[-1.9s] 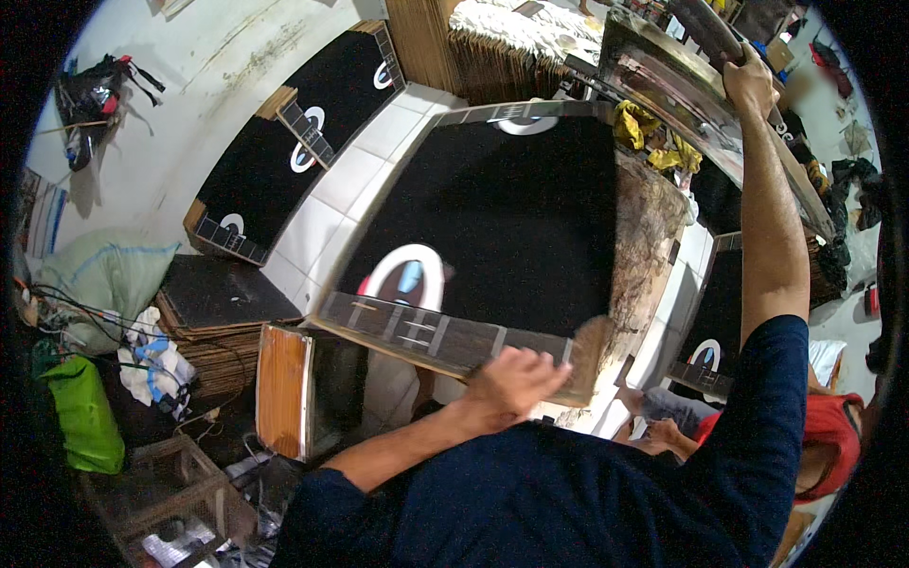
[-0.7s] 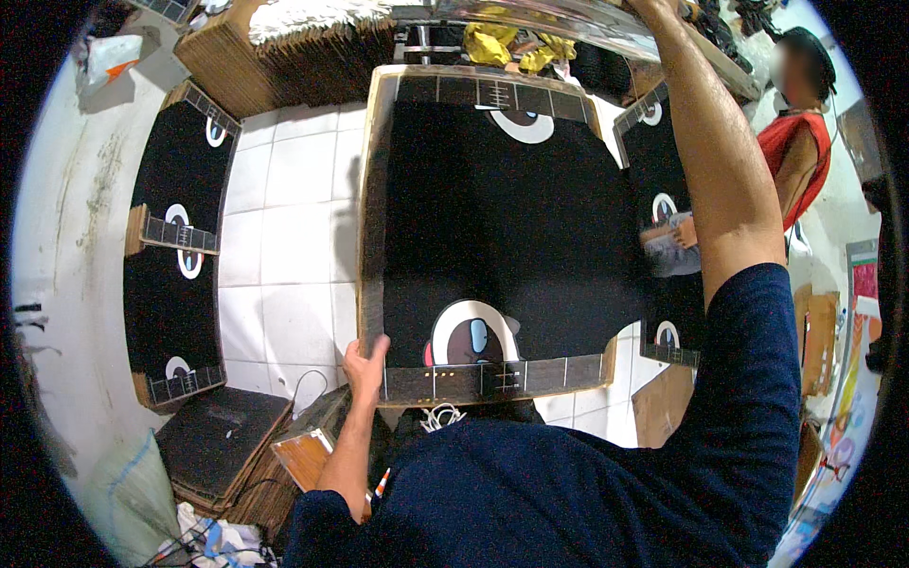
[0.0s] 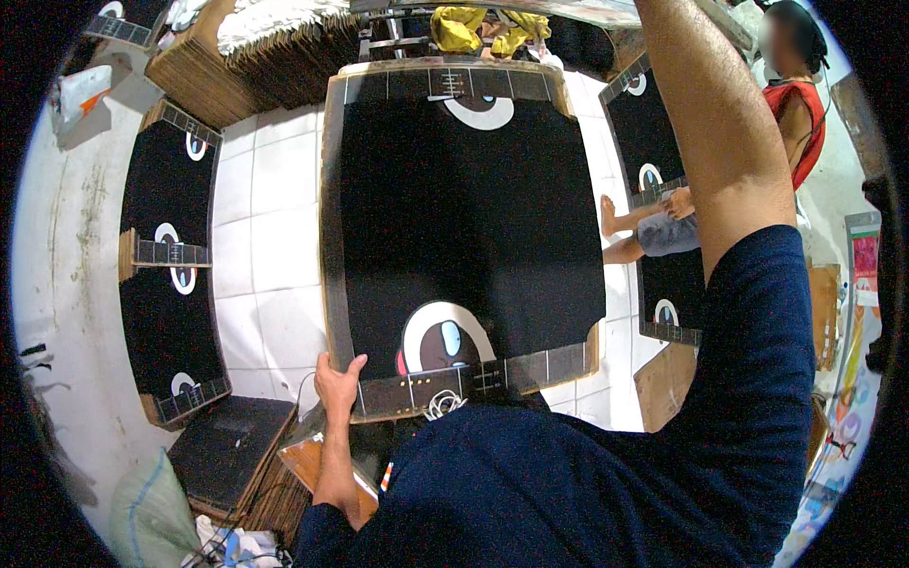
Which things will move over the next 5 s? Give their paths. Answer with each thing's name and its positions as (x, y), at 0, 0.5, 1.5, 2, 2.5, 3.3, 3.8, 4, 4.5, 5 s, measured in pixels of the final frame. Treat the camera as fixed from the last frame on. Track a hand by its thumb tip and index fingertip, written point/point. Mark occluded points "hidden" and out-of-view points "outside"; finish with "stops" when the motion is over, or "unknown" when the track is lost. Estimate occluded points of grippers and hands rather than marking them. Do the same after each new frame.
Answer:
board with black printed fabric: (463, 227) (463, 218) (467, 304) stops
hinged screen printing frame: (596, 7) outside (518, 133) (526, 136) (495, 160) (407, 146) (430, 171) (471, 175) (501, 141) (501, 142)
squeegee: hidden outside (512, 210) (512, 213) stops
small spray bottle with purple nozzle: hidden hidden hidden hidden hidden (520, 268) (570, 259) (594, 255) (664, 198) (636, 169)
left hand: (362, 358)/(334, 358) (366, 342)/(329, 340) (398, 218)/(400, 227) (449, 218)/(371, 226) (408, 236)/(366, 228) (370, 214)/(342, 221) (360, 229)/(341, 237) (386, 240)/(359, 239) (425, 232)/(375, 226) (437, 229)/(379, 224)
right hand: outside outside (513, 227)/(503, 209) (514, 236)/(501, 218) (605, 258)/(612, 247) (517, 275)/(515, 267) (511, 275)/(515, 260) (581, 253)/(586, 244) (657, 186)/(648, 182) (619, 159)/(618, 166)

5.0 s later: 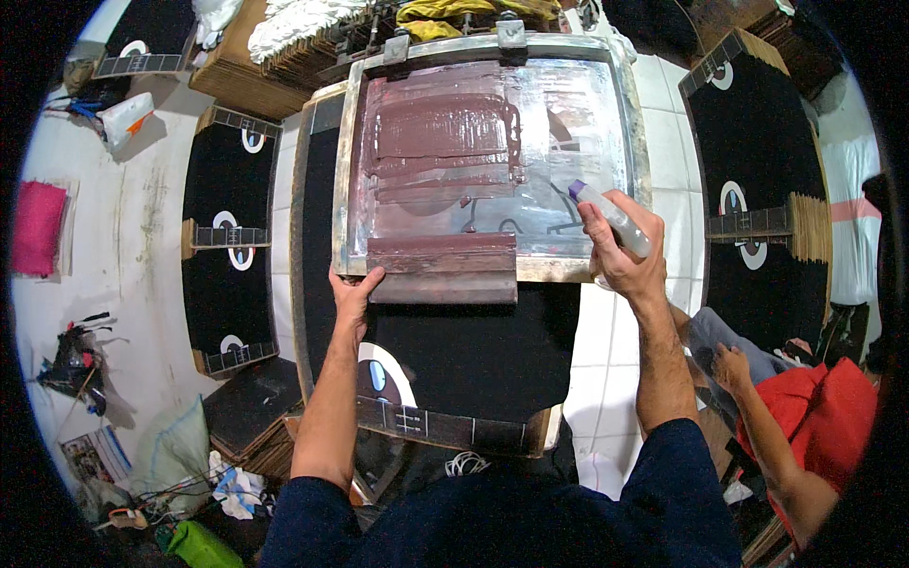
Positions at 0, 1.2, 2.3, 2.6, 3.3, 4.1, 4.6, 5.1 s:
hinged screen printing frame: (486, 159) (492, 160) (481, 181) (458, 175) (493, 201) (497, 151) (493, 147) (491, 160)
squeegee: (442, 271) (442, 271) (442, 271) (442, 271) (442, 271) (441, 271) (437, 152) (446, 99)
small spray bottle with purple nozzle: (614, 227) (589, 197) (648, 291) (562, 299) hidden hidden hidden hidden
left hand: (382, 270)/(343, 254) (384, 270)/(343, 255) (333, 274)/(325, 265) (310, 268)/(313, 268) (326, 280)/(320, 271) (379, 249)/(358, 250) (385, 280)/(351, 248) (395, 286)/(349, 243)
right hand: (576, 211)/(586, 218) (556, 181)/(571, 187) (641, 292)/(652, 282) (554, 314)/(559, 302) (547, 312)/(551, 305) (458, 278)/(436, 257) (459, 162)/(442, 144) (456, 107)/(442, 82)

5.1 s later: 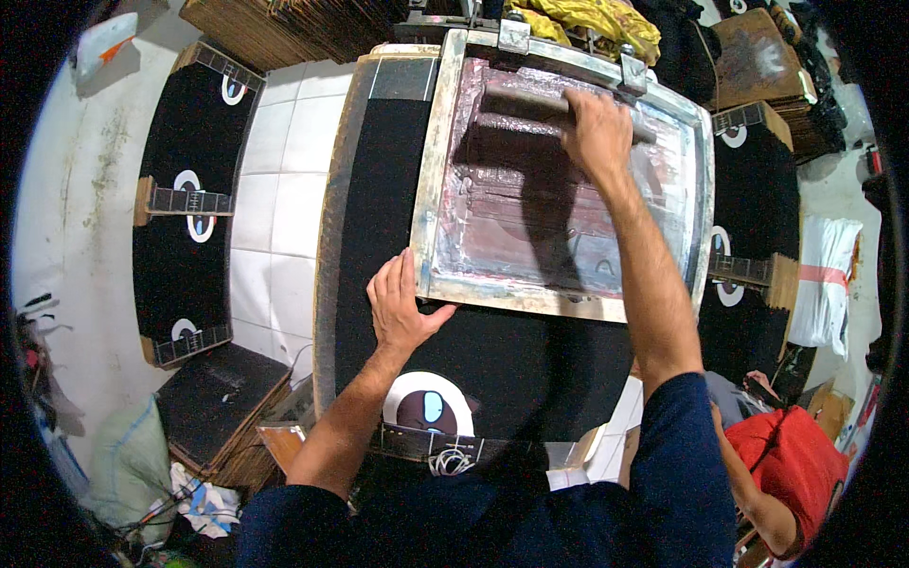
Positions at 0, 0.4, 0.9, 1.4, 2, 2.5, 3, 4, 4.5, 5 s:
squeegee: (565, 116) (537, 109) (550, 152) (574, 124) (571, 156) (572, 148) (558, 88) (554, 162) (552, 168) (554, 173)
right hand: (569, 127)/(565, 97) (542, 117)/(524, 85) (548, 152)/(539, 135) (568, 127)/(574, 104) (567, 164)/(570, 142) (577, 159)/(571, 137) (554, 104)/(559, 79) (560, 168)/(554, 143) (565, 166)/(557, 147) (564, 179)/(557, 160)

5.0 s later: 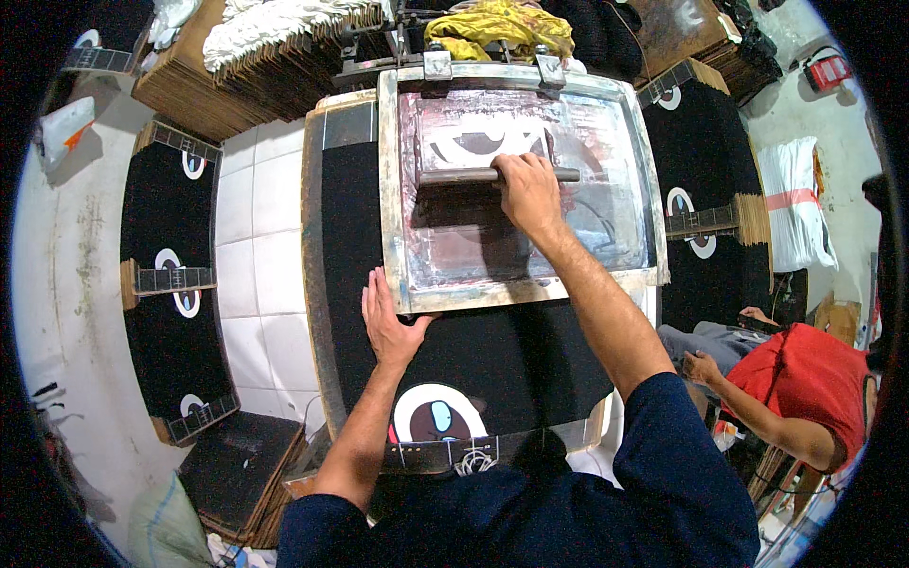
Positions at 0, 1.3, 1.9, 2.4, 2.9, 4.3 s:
hinged screen printing frame: (523, 185) (519, 178) (522, 173) (585, 24) outside outside
squeegee: (497, 177) (497, 145) (534, 248) outside outside outside
left hand: (434, 311)/(379, 269) (435, 312)/(378, 265) (428, 304)/(360, 250) (304, 321)/(288, 309) (382, 426)/(384, 422) (217, 420)/(215, 418)
right hand: (508, 181)/(497, 166) (504, 153)/(495, 126) (543, 258)/(535, 230) outside outside unknown

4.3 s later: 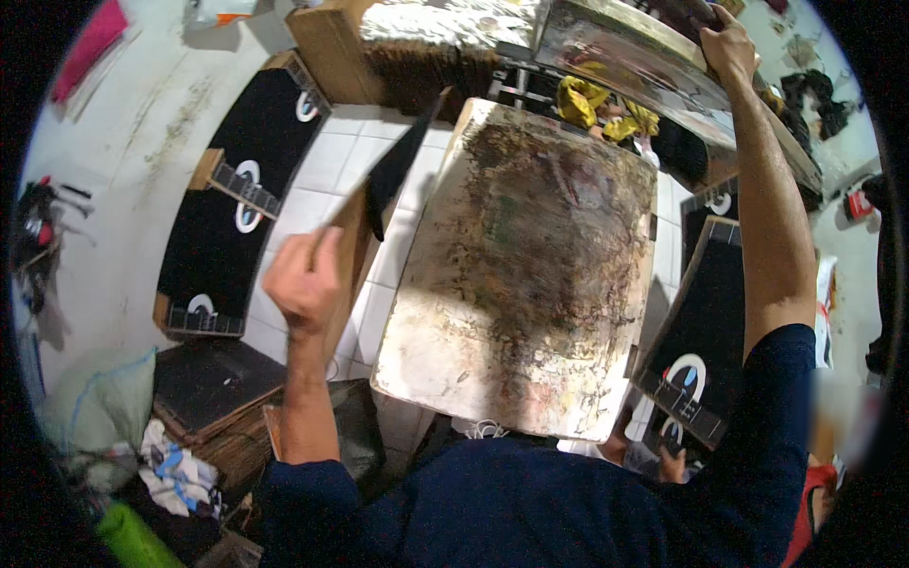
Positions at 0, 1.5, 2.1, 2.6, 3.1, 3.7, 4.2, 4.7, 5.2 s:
board with black printed fabric: (376, 213) (543, 274) (524, 278) (523, 276) (527, 274) stops
hinged screen printing frame: (668, 78) (683, 99) (685, 104) hidden hidden (649, 159) (596, 204) stops
squeegee: (689, 14) hidden hidden hidden hidden (652, 111) (600, 174) (589, 151) (593, 139)
left hand: (333, 231)/(330, 231) (368, 312)/(376, 332) (392, 345)/(368, 339) (387, 339)/(356, 318) (390, 340)/(359, 327) (487, 186)/(491, 180) (501, 265)/(462, 238) (505, 286)/(476, 235) (505, 286)/(477, 235)
right hand: (706, 26)/(711, 2) (686, 15)/(697, 2) (697, 5)/outside outside unknown

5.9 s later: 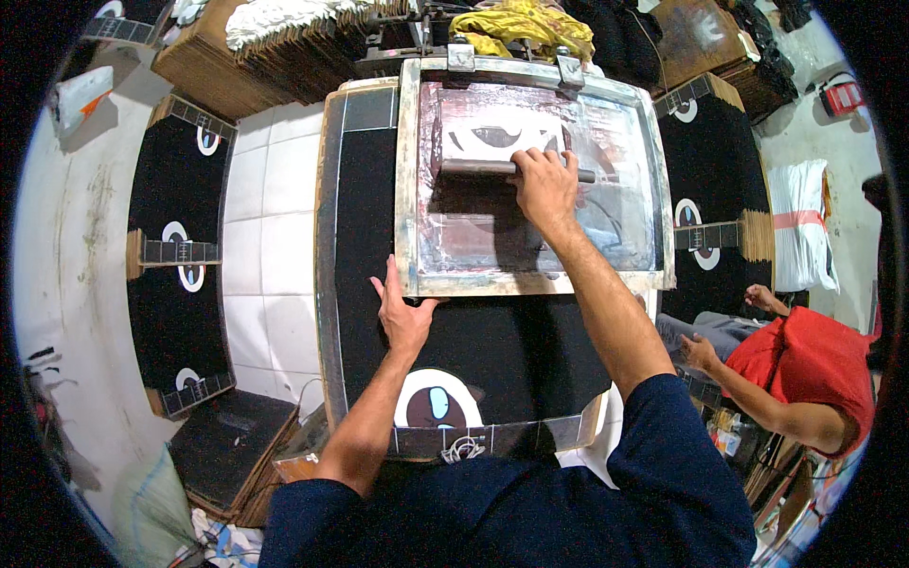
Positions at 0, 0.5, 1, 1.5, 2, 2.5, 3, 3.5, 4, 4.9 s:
board with black printed fabric: hidden hidden hidden hidden hidden hidden (369, 321) (283, 311) (318, 417) (439, 253)
hinged screen printing frame: (533, 177) (531, 177) (527, 175) (550, 160) (622, 29) (619, 12) (599, 11) (596, 8) outside (619, 16)
squeegee: (514, 170) (523, 156) (516, 159) (558, 208) outside outside outside outside outside hidden
left hand: (440, 293)/(390, 253) (443, 298)/(390, 255) (442, 296)/(391, 254) (433, 268)/(366, 212) (321, 324)/(323, 329) (364, 402)/(379, 399) (359, 402)/(361, 402) (243, 324)/(248, 332) (433, 483)/(437, 475) (299, 390)/(317, 404)
right hand: (524, 173)/(519, 156) (521, 166)/(519, 140) (524, 169)/(515, 144) (572, 225)/(572, 196) outside outside unknown

